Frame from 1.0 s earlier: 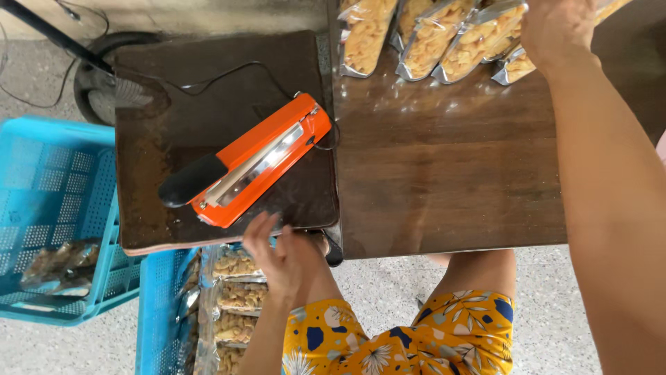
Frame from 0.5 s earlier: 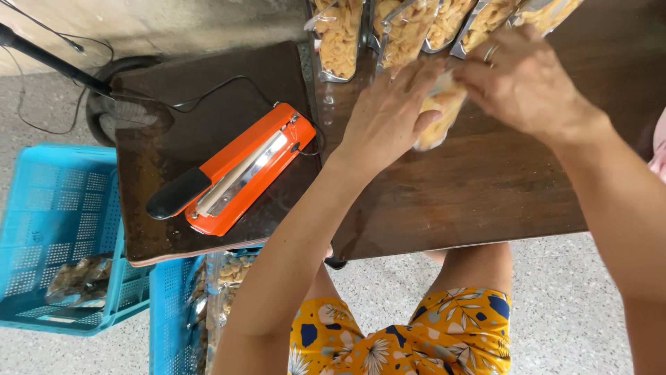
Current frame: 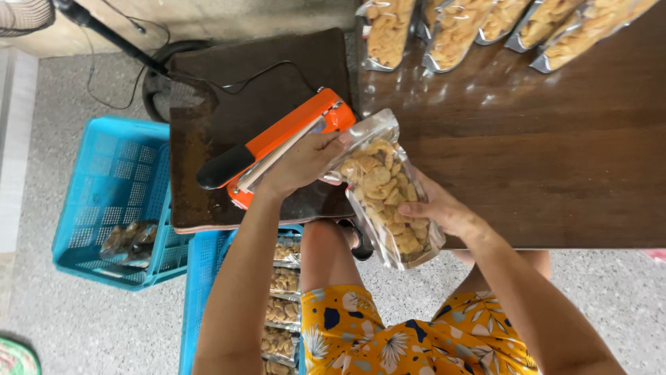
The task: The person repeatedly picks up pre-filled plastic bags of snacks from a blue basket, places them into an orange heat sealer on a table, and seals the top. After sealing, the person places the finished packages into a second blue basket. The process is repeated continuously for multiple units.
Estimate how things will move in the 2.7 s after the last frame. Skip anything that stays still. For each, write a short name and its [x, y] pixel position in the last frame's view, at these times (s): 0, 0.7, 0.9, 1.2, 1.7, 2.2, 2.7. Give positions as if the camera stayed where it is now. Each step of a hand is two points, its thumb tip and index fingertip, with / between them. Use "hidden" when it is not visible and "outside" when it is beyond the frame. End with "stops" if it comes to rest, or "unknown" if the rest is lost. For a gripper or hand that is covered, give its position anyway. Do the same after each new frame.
clear bag of yellow snacks: [383, 191] [321, 201] [315, 198] [311, 197] [319, 198] stops
orange heat sealer with black handle: [283, 144] [294, 145] [292, 143] [291, 142] [299, 141] stops
left hand: [345, 136]/[341, 153] [259, 118]/[250, 113] [256, 118]/[251, 113] [256, 122]/[251, 116] [266, 120]/[266, 118] [276, 120]/[279, 126] [275, 120]/[278, 124]
right hand: [403, 215]/[394, 166] [329, 185]/[319, 193] [322, 183]/[314, 190] [318, 179]/[312, 189] [326, 183]/[320, 190] stops

